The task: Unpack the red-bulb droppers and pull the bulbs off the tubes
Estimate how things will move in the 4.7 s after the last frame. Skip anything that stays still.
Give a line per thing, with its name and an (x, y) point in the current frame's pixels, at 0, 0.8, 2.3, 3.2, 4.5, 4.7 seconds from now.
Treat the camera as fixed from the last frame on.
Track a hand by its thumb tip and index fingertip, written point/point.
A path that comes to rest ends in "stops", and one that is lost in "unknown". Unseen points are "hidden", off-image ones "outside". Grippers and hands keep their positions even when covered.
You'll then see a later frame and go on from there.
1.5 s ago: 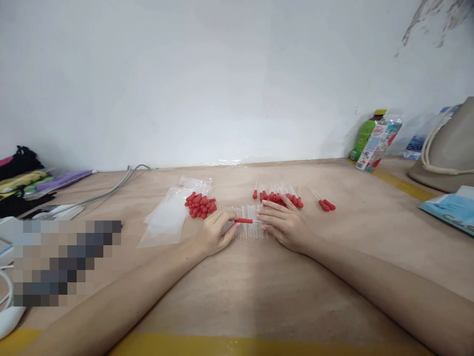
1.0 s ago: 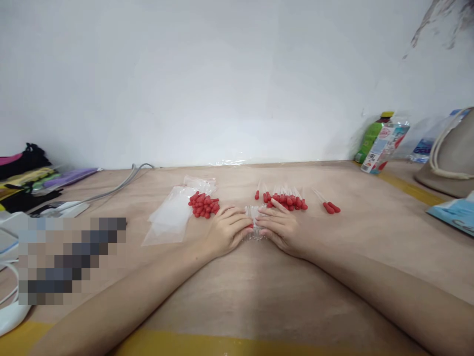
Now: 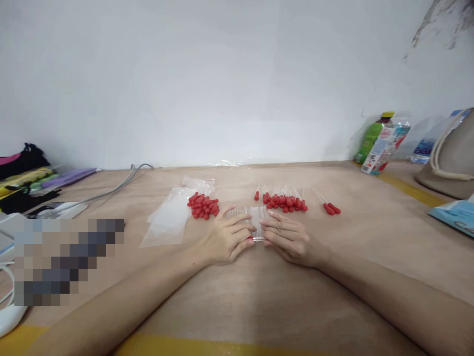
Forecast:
red-bulb dropper: (252, 239) (189, 188) hidden hidden hidden hidden
red-bulb dropper: (257, 196) (257, 196) (258, 195) (244, 223) (252, 233) (252, 235)
left hand: (252, 240)/(252, 241) (193, 191)/(196, 183) (261, 194)/(252, 197) (242, 225)/(241, 221) (252, 237)/(256, 237) (252, 238)/(254, 239)
right hand: (268, 243)/(262, 240) (290, 217)/(283, 214) (283, 214)/(277, 217) (273, 231)/(264, 214) (266, 239)/(257, 236) (268, 240)/(258, 237)

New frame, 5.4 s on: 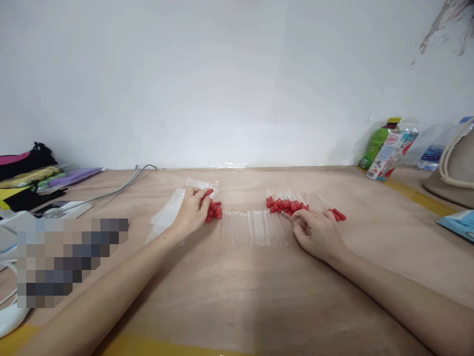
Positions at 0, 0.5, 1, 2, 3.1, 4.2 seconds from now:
red-bulb dropper: hidden hidden hidden hidden (247, 227) (252, 236)
left hand: (211, 196)/(215, 195) (215, 194)/(210, 193) (218, 185)/(215, 194) unknown
right hand: (298, 223)/(294, 220) (288, 227)/(285, 226) (286, 226)/(283, 228) (287, 222)/(283, 223) (261, 229)/(254, 227) (266, 240)/(258, 238)

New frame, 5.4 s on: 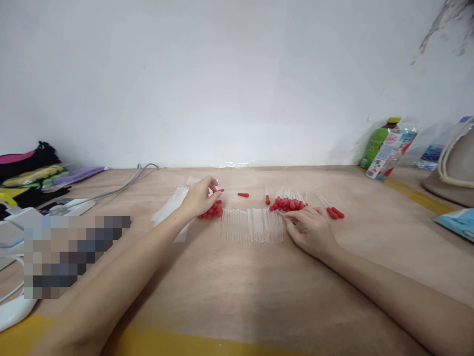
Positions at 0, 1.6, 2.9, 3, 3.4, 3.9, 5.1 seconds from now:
red-bulb dropper: (267, 199) (254, 182) (253, 228) (254, 228) (254, 232) (254, 236) (225, 201)
left hand: (218, 192)/(217, 186) (254, 186)/(249, 192) (253, 229)/(256, 226) (253, 230)/(257, 229) (252, 233)/(255, 235) (252, 236)/(255, 238) (231, 200)/(225, 201)
right hand: (290, 219)/(286, 219) (285, 220)/(279, 218) (263, 232)/(256, 226) (263, 231)/(257, 229) (266, 235)/(262, 236) (269, 238)/(262, 236) (261, 219)/(257, 217)

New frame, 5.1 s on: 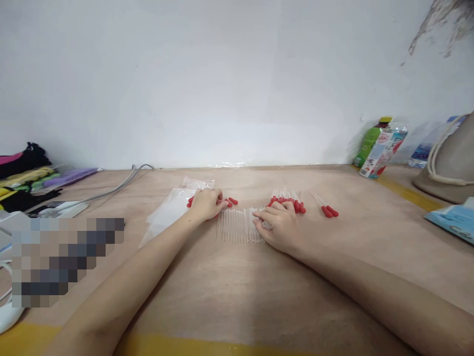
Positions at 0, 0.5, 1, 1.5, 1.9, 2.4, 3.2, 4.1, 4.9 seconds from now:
red-bulb dropper: hidden hidden hidden hidden (279, 202) (260, 212) (249, 235) (247, 240) (219, 195)
left hand: (227, 201)/(221, 201) (229, 197)/(224, 200) (246, 212)/(238, 214) (241, 222)/(236, 229) (237, 220)/(228, 232) (256, 213)/(251, 229) (248, 240)/(250, 235) (245, 242)/(242, 245) (222, 194)/(220, 193)
right hand: (257, 218)/(253, 217) (249, 232)/(246, 222) (264, 214)/(258, 213) (283, 205)/(287, 203) (283, 201)/(279, 203) (266, 222)/(262, 221) (259, 237)/(259, 235) (267, 242)/(263, 241) (279, 219)/(276, 220)

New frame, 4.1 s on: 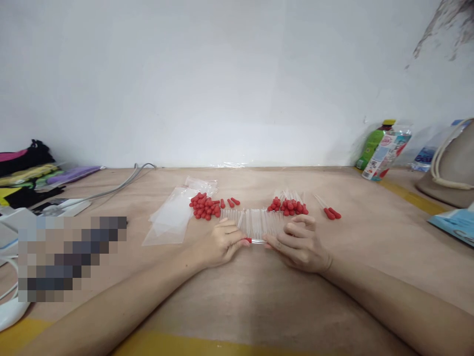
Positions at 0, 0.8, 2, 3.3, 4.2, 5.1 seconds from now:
red-bulb dropper: (250, 240) (222, 195) hidden hidden hidden hidden
red-bulb dropper: hidden hidden (296, 207) (258, 239) (305, 220) (297, 213)
left hand: (248, 242)/(245, 245) (225, 194)/(223, 193) (237, 234)/(240, 232) (253, 241)/(255, 238) (217, 217)/(224, 207) (232, 234)/(235, 224)
right hand: (270, 243)/(266, 241) (282, 220)/(278, 221) (291, 203)/(292, 204) (262, 239)/(260, 237) (295, 219)/(293, 213) (298, 215)/(294, 215)

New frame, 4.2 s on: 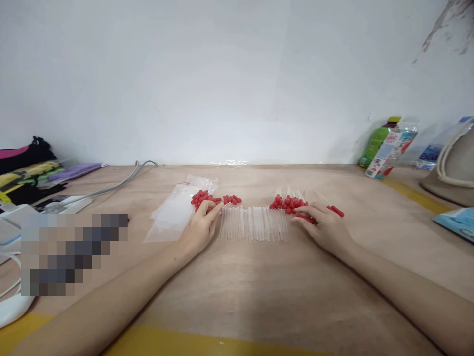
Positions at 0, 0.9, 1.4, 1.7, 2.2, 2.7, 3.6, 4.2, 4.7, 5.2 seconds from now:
red-bulb dropper: (307, 218) (299, 211) hidden hidden hidden hidden hidden hidden hidden hidden
red-bulb dropper: hidden hidden (306, 202) (311, 200) (277, 210) (263, 228) (262, 241) (310, 205) (296, 216) (298, 214)
left hand: (218, 214)/(225, 205) (233, 231)/(236, 222) (229, 225)/(234, 220) (228, 224)/(233, 219) (232, 219)/(237, 202) (250, 231)/(254, 226) (250, 243)/(256, 241) (215, 214)/(225, 202) (222, 221)/(228, 216) (228, 226)/(230, 219)
right hand: (297, 217)/(295, 211) (299, 213)/(296, 213) (304, 204)/(306, 202) (309, 202)/(307, 201) (290, 216)/(283, 210) (268, 236)/(263, 224) (269, 245)/(261, 241) (307, 208)/(304, 199) (304, 217)/(298, 217) (332, 197)/(336, 199)

